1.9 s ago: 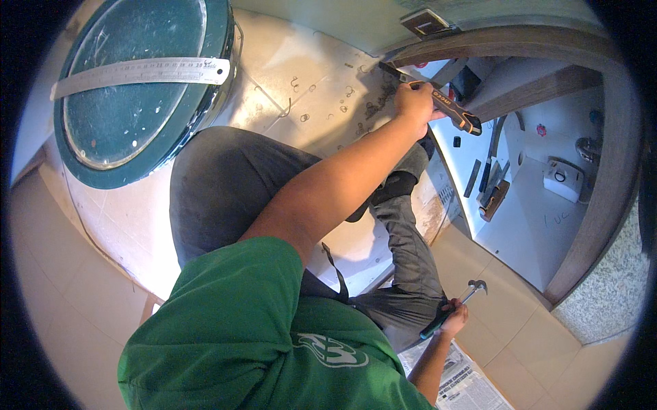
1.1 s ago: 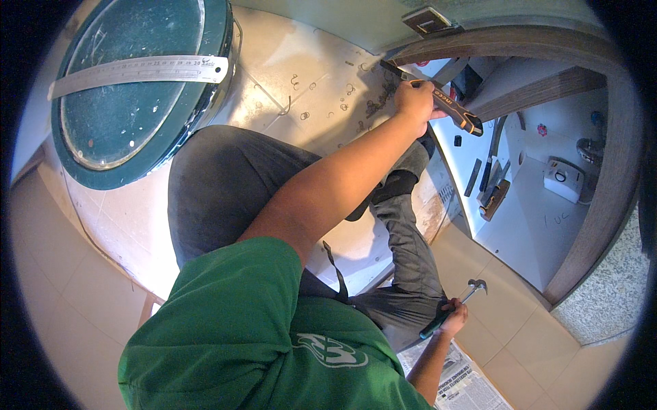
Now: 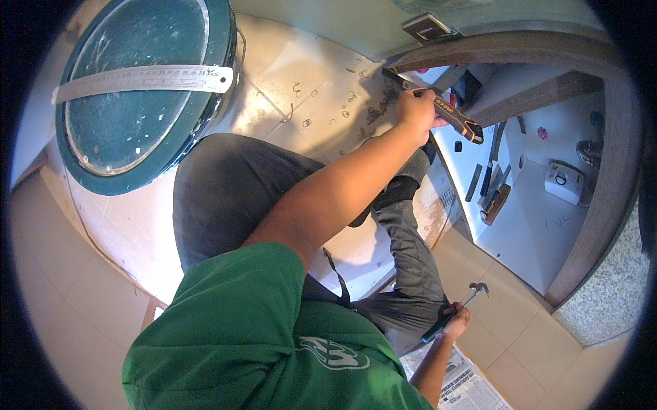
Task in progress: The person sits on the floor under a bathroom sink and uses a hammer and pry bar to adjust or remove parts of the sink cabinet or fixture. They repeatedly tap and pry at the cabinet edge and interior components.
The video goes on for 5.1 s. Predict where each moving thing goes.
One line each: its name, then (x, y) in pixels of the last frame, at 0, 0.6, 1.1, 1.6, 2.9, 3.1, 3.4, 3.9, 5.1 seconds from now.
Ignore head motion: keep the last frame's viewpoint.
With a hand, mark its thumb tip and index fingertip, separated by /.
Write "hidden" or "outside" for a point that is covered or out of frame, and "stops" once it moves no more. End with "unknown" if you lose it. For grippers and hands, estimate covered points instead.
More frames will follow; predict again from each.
claw hammer with teal handle: (455, 313) (456, 313) (455, 312) (448, 272) (398, 221) (398, 221) (393, 224) stops
right hand: (461, 305)/(454, 305) (461, 305)/(455, 306) (461, 305)/(454, 307) (443, 269)/(440, 273) (398, 231)/(402, 228) (397, 229)/(401, 226) (393, 233)/(396, 232) (391, 234)/(394, 232) (391, 231)/(393, 226)

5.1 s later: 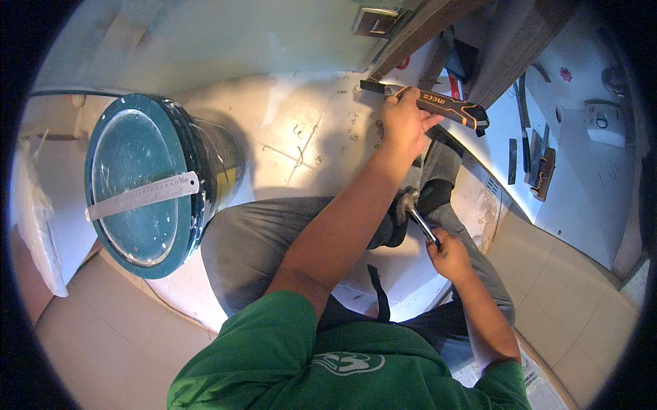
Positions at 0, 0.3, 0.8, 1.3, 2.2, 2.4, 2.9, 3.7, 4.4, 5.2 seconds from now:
claw hammer with teal handle: (429, 233) (428, 233) (428, 232) (427, 232) (401, 174) (391, 162) (389, 154) stops
right hand: (431, 243)/(433, 237) (430, 243)/(432, 238) (431, 243)/(432, 239) (431, 243)/(433, 239) (400, 181)/(410, 180) (396, 172)/(402, 170) (394, 170)/(400, 168) (396, 162)/(405, 161) stops

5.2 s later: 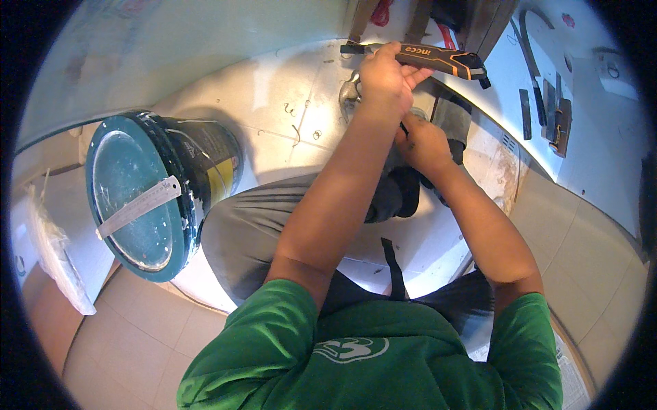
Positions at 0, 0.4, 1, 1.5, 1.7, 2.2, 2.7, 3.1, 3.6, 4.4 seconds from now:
claw hammer with teal handle: (386, 114) (380, 101) (380, 103) (385, 112) (386, 113) (385, 112) (378, 97) (380, 103) (379, 107) (377, 112)

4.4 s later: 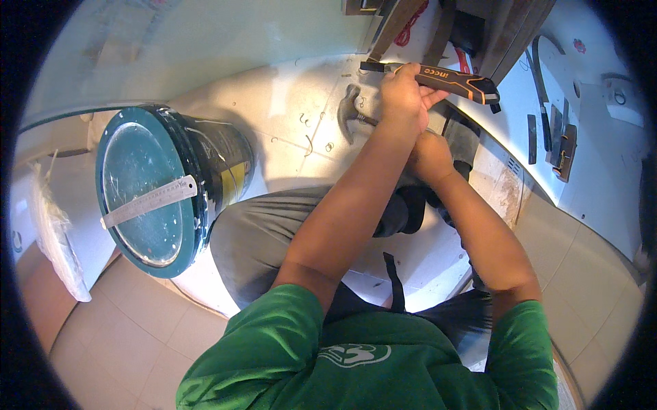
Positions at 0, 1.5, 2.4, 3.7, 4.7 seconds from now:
claw hammer with teal handle: (390, 129) (393, 122) (386, 132) (390, 122) (397, 114)
right hand: (403, 149)/(411, 148) (403, 141)/(414, 141) (399, 150)/(409, 150) (399, 145)/(407, 144) (401, 137)/(411, 134)

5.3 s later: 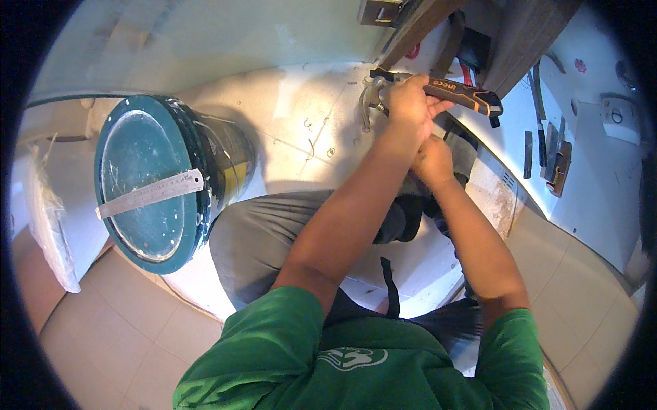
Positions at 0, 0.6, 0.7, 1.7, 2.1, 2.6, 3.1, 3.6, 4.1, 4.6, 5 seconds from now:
black and orange utility knife: (438, 89) (439, 90) (438, 88) (397, 162) (415, 175) (403, 166) (411, 164) (454, 202) (458, 226) stops
claw hammer with teal handle: (401, 124) (402, 135) (402, 140) (501, 206) (528, 131) (520, 117) (523, 118) (519, 125) stops
left hand: (424, 76)/(430, 78) (424, 76)/(431, 79) (424, 76)/(431, 79) (394, 147)/(400, 150) (419, 162)/(416, 160) (408, 157)/(403, 154) (415, 153)/(413, 155) (458, 195)/(460, 189) (387, 84)/(372, 64) (374, 70)/(368, 66) (381, 71)/(372, 69)
right hand: (404, 151)/(415, 155) (407, 148)/(415, 149) (407, 155)/(416, 158) (494, 215)/(496, 218) (521, 139)/(523, 140) (515, 121)/(516, 125) (521, 123)/(527, 122) (444, 226)/(450, 205) (447, 249)/(451, 238) stops

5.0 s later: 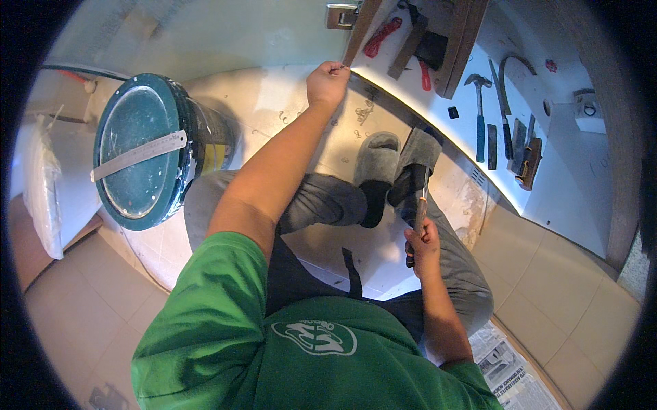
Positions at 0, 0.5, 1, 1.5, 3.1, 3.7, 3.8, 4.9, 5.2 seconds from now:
black and orange utility knife: (420, 215) (417, 193) (411, 204) (407, 194) (392, 89) (389, 103) (390, 104) (488, 278) (488, 278)
left hand: (347, 70)/(340, 69) (368, 121)/(369, 125) (376, 177)/(388, 163) (357, 137)/(359, 131) (320, 71)/(322, 83) (312, 78)/(314, 88) (311, 80)/(313, 89) (344, 93)/(337, 97) (342, 99)/(336, 103)
right hand: (409, 231)/(413, 222) (419, 221)/(408, 202) (417, 237)/(411, 212) (421, 226)/(412, 208) (400, 100)/(407, 95) (399, 119)/(408, 113) (401, 125)/(410, 120) (494, 284)/(484, 275) (493, 284)/(483, 274)

